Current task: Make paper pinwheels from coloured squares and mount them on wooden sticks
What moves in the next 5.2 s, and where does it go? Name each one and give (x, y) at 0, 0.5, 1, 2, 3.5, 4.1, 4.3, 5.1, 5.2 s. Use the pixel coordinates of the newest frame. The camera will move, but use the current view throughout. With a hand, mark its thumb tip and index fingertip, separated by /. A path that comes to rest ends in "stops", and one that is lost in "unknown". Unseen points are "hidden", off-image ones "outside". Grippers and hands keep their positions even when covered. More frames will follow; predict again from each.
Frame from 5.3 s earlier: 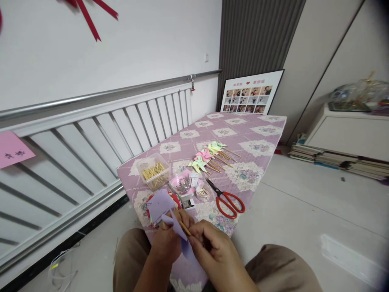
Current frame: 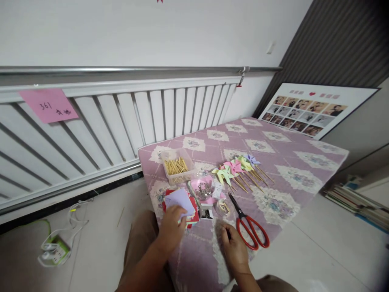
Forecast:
purple paper square with diagonal cuts: (180, 202) (181, 204) (181, 205) (197, 198) (222, 223) (229, 228) (229, 230) (233, 229) (233, 229)
left hand: (184, 220)/(189, 217) (179, 216)/(179, 205) (174, 205)/(178, 204) (192, 202)/(190, 201) (218, 223)/(217, 222) (231, 231)/(232, 231) (235, 235)/(231, 231) (242, 242)/(243, 238) (241, 242)/(242, 238)
right hand: (223, 228)/(221, 226) (222, 229)/(220, 226) (222, 229)/(220, 226) (229, 228)/(227, 226) (238, 248)/(237, 251) (242, 257)/(242, 263) (243, 262)/(243, 267) (248, 259)/(245, 263) (248, 258)/(245, 262)

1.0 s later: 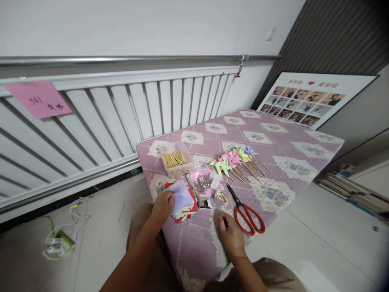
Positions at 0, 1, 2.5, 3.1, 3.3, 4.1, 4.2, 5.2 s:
purple paper square with diagonal cuts: (181, 196) (196, 189) (220, 211) (227, 216) (227, 217) (231, 217) stops
left hand: (173, 197)/(177, 195) (191, 192)/(189, 191) (216, 211)/(215, 210) (228, 217)/(230, 218) (233, 221)/(229, 218) (240, 228)/(240, 224) (238, 227)/(239, 224) (242, 225)/(243, 223)
right hand: (221, 217)/(219, 215) (227, 215)/(225, 214) (236, 233)/(235, 235) (239, 241)/(239, 246) (240, 246)/(240, 250) (245, 243)/(242, 246) (245, 242)/(242, 246) (246, 248)/(242, 234)

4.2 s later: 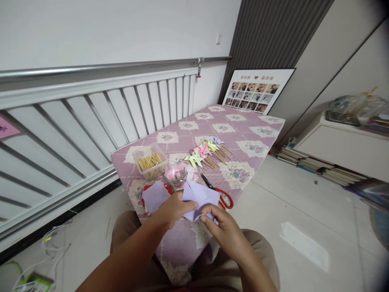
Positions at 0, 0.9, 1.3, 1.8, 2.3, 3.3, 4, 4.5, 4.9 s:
purple paper square with diagonal cuts: (200, 200) (201, 199) (197, 195) (197, 196) (195, 197) (191, 192) (193, 194) stops
left hand: (198, 205)/(200, 203) (199, 203)/(202, 201) (197, 198)/(197, 195) (196, 199)/(195, 195) (195, 199)/(194, 193) (193, 191)/(195, 188) (192, 194)/(194, 190) (194, 198)/(194, 199) (195, 200)/(195, 200)
right hand: (202, 215)/(202, 219) (202, 220)/(199, 209) (203, 208)/(210, 208) (205, 204)/(207, 194) (204, 205)/(202, 206) (200, 219)/(201, 203) (202, 214)/(198, 202) (200, 209)/(198, 214) (201, 206)/(204, 216)

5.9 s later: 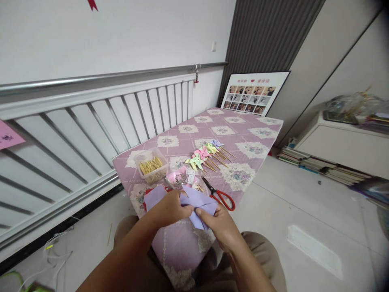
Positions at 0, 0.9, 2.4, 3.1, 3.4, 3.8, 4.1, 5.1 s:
purple paper square with diagonal cuts: (198, 204) (196, 197) (191, 196) (194, 198) (195, 197) (198, 202) (199, 205) (200, 198)
left hand: (189, 208)/(190, 209) (195, 204)/(197, 204) (193, 200)/(192, 205) (195, 203)/(193, 208) (193, 201)/(194, 208) (192, 206)/(187, 211) (190, 208)/(183, 211) (197, 201)/(197, 201)
right hand: (194, 207)/(193, 202) (196, 199)/(196, 195) (198, 208)/(198, 214) (198, 204)/(200, 214) (199, 206)/(200, 212) (201, 203)/(196, 198) (194, 207)/(191, 201) (199, 199)/(198, 194)

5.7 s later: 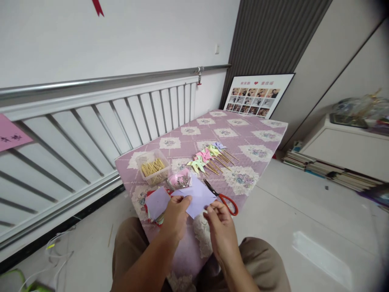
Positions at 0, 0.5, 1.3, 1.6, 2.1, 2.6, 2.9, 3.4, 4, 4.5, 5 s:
purple paper square with diagonal cuts: (196, 195) (195, 195) (198, 200) (199, 200) (199, 201) (191, 197) (190, 204) (189, 207) (190, 207) stops
left hand: (194, 195)/(193, 197) (194, 195)/(192, 196) (195, 202)/(194, 211) (196, 203)/(193, 214) (196, 205)/(195, 215) (183, 195)/(183, 200) (183, 202)/(182, 205) (184, 206)/(176, 210) (186, 207)/(183, 209) stops
right hand: (208, 206)/(209, 204) (202, 216)/(197, 206) (202, 208)/(203, 216) (202, 207)/(203, 218) (202, 208)/(202, 217) (218, 208)/(216, 201) (206, 217)/(194, 212) (196, 211)/(198, 219) (195, 208)/(201, 216) (195, 207)/(199, 215) (195, 205)/(197, 203)

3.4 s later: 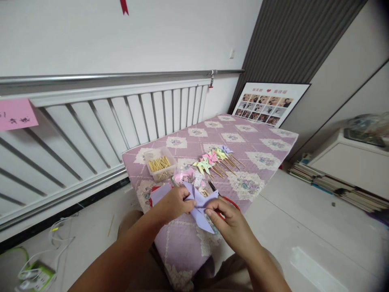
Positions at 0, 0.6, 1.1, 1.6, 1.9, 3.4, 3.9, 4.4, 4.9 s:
purple paper square with diagonal cuts: (199, 204) (199, 204) (200, 203) (200, 202) (201, 201) (166, 207) (180, 213) (190, 218) (193, 219)
left hand: (194, 203)/(186, 206) (196, 204)/(192, 206) (196, 203)/(193, 206) (197, 202)/(194, 205) (197, 202)/(192, 206) (166, 209)/(166, 209) unknown
right hand: (207, 209)/(207, 216) (205, 206)/(210, 214) (205, 204)/(209, 213) (204, 203)/(207, 202) (203, 202)/(212, 179) (192, 227)/(190, 222) (197, 229)/(196, 232) (205, 207)/(202, 208) (205, 206)/(204, 206)

